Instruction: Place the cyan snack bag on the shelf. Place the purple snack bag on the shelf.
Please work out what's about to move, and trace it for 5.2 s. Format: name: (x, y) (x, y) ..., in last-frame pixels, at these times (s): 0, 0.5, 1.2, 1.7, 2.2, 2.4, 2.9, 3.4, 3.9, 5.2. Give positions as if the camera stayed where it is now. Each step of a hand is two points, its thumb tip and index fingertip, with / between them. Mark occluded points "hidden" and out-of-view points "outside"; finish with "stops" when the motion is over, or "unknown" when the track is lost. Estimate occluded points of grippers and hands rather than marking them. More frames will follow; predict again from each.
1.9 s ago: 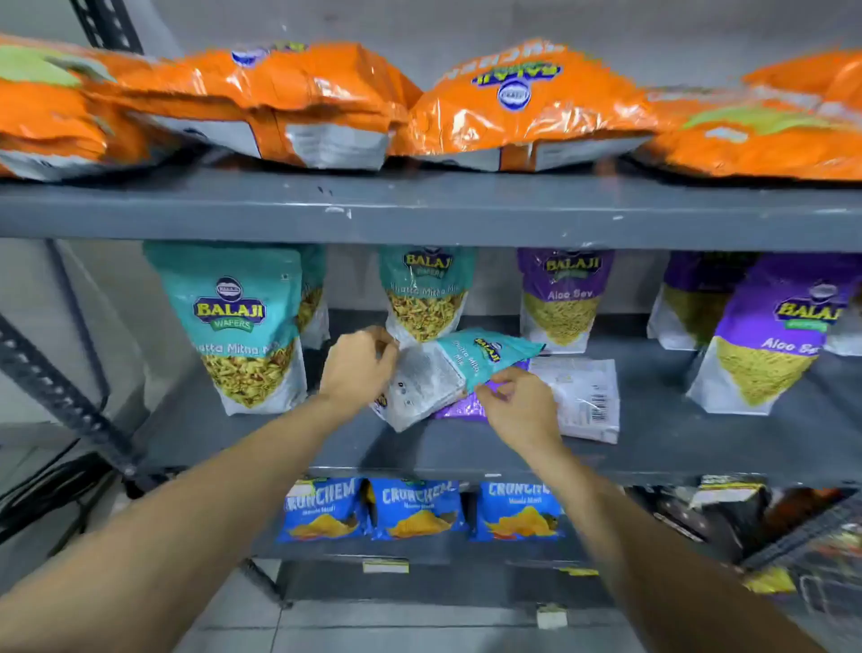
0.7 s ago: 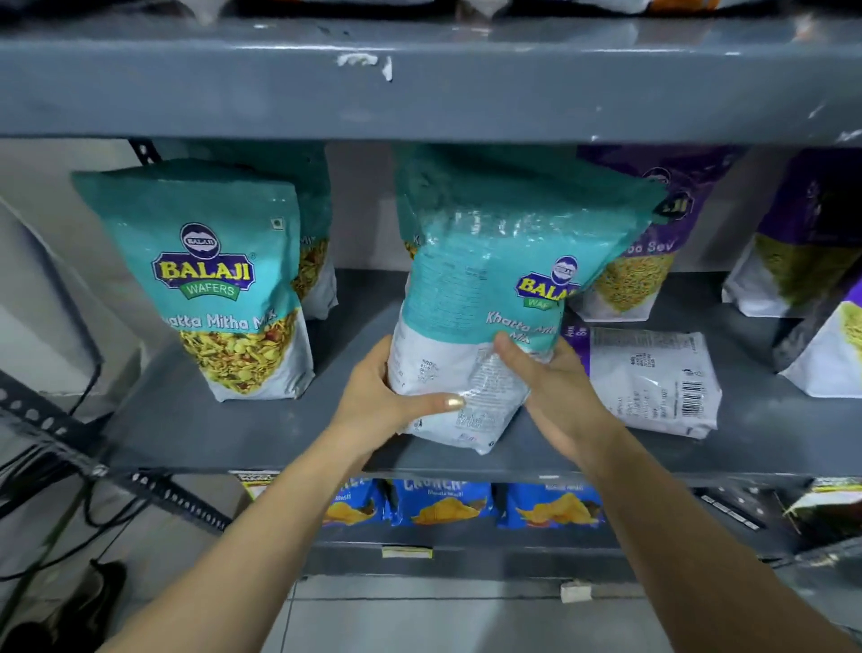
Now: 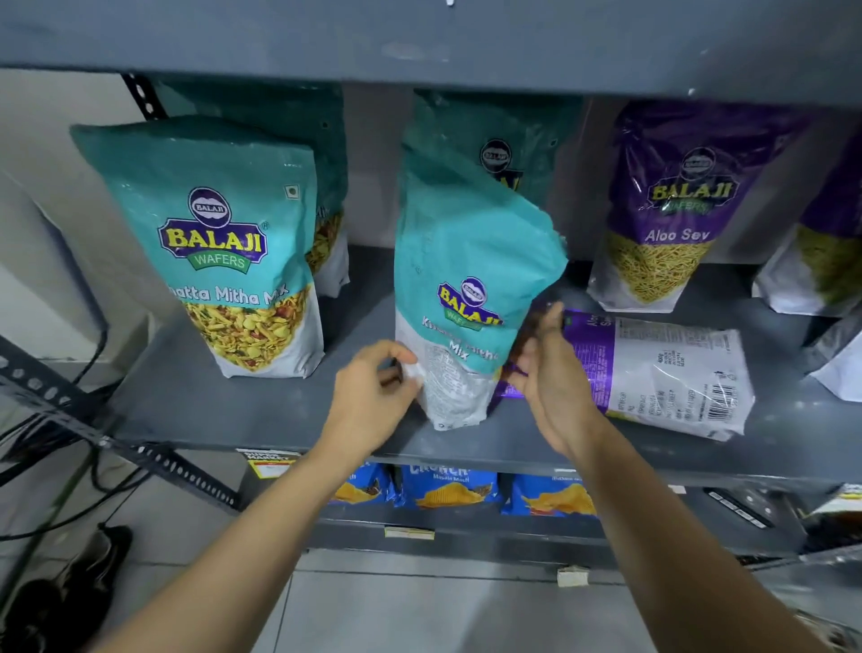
cyan Balaji snack bag: (466, 285) (446, 285) (456, 267) stops
purple Aloo Sev snack bag: (626, 370) (626, 370) (626, 370) (601, 367) (621, 374) (650, 374) (692, 272) (681, 282) (671, 293) (729, 276)
left hand: (418, 385)/(413, 367) (468, 402)/(437, 336) (424, 235)/(419, 222) (473, 362)/(449, 375) (670, 417)/(653, 423) (697, 439)/(658, 426) (651, 343)/(638, 297) (636, 371)/(617, 363) (693, 435)/(635, 331) (746, 199)/(720, 179)
right hand: (544, 301)/(497, 308) (471, 335)/(503, 268) (493, 228)/(498, 209) (617, 334)/(621, 304) (684, 377)/(675, 387) (750, 389)/(718, 381) (720, 366)/(731, 326) (821, 288)/(699, 307) (691, 351)/(687, 342) (816, 203)/(820, 194)

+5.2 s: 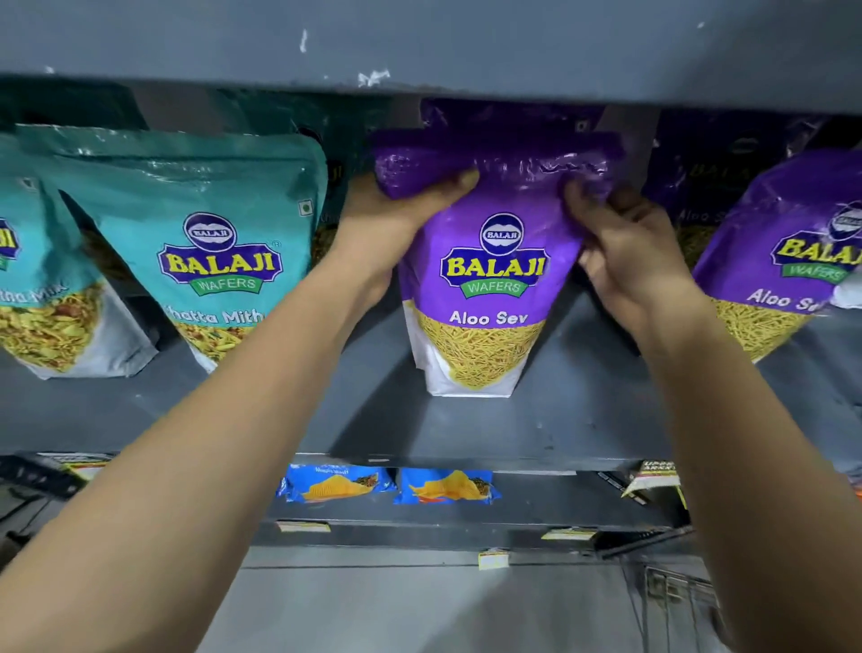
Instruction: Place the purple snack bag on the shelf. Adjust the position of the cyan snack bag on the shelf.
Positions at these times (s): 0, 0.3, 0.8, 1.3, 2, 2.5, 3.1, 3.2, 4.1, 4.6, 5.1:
cyan Balaji snack bag: (213, 253) (213, 253) (213, 253) (213, 253) (213, 253) (213, 253) (213, 253) (213, 253) (213, 253) (238, 259) (253, 300)
purple Aloo Sev snack bag: (490, 263) (488, 264) (498, 307) (516, 308) stops
purple Aloo Sev snack bag: (795, 256) (795, 256) (795, 256) (795, 256) (802, 280) (835, 327) (830, 343) (830, 343) (830, 343) hidden hidden
left hand: (475, 185)/(459, 165) (469, 367)/(445, 310) (468, 420)/(441, 360) (477, 402)/(451, 442) (762, 373)/(682, 349) (809, 425)/(706, 379) (582, 439)/(577, 441) (514, 452)/(480, 456) (384, 419)/(351, 383) (241, 373)/(224, 321) (241, 416)/(234, 370)
right hand: (557, 188)/(562, 178) (487, 371)/(505, 315) (492, 421)/(509, 353) (648, 398)/(648, 374) (741, 389)/(749, 346) (775, 435)/(774, 387) (679, 457)/(723, 442) (580, 455)/(619, 405) (508, 442)/(560, 410) (247, 376)/(305, 311) (265, 424)/(318, 352)

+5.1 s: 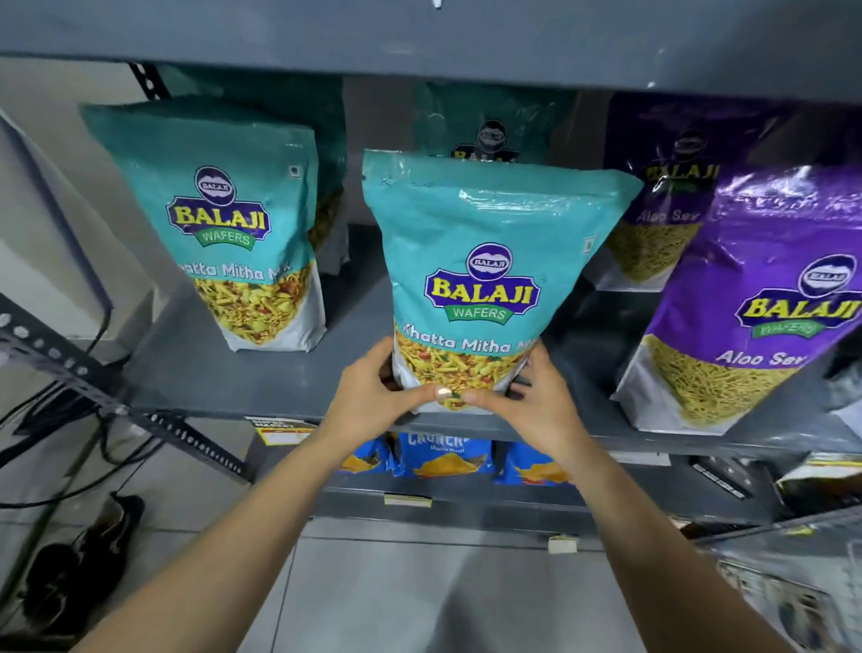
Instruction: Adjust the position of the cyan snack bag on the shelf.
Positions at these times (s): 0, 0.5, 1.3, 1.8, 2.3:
cyan Balaji snack bag: (226, 225) (226, 225) (203, 271) (201, 272) (163, 290)
left hand: (442, 390)/(422, 348) (235, 338)/(185, 324) (205, 377)/(206, 336) (210, 377)/(211, 337) (111, 398)/(122, 445)
right hand: (463, 398)/(498, 335) (352, 404)/(349, 393) (235, 393)/(279, 336) (227, 393)/(277, 333) (272, 491)/(292, 409)

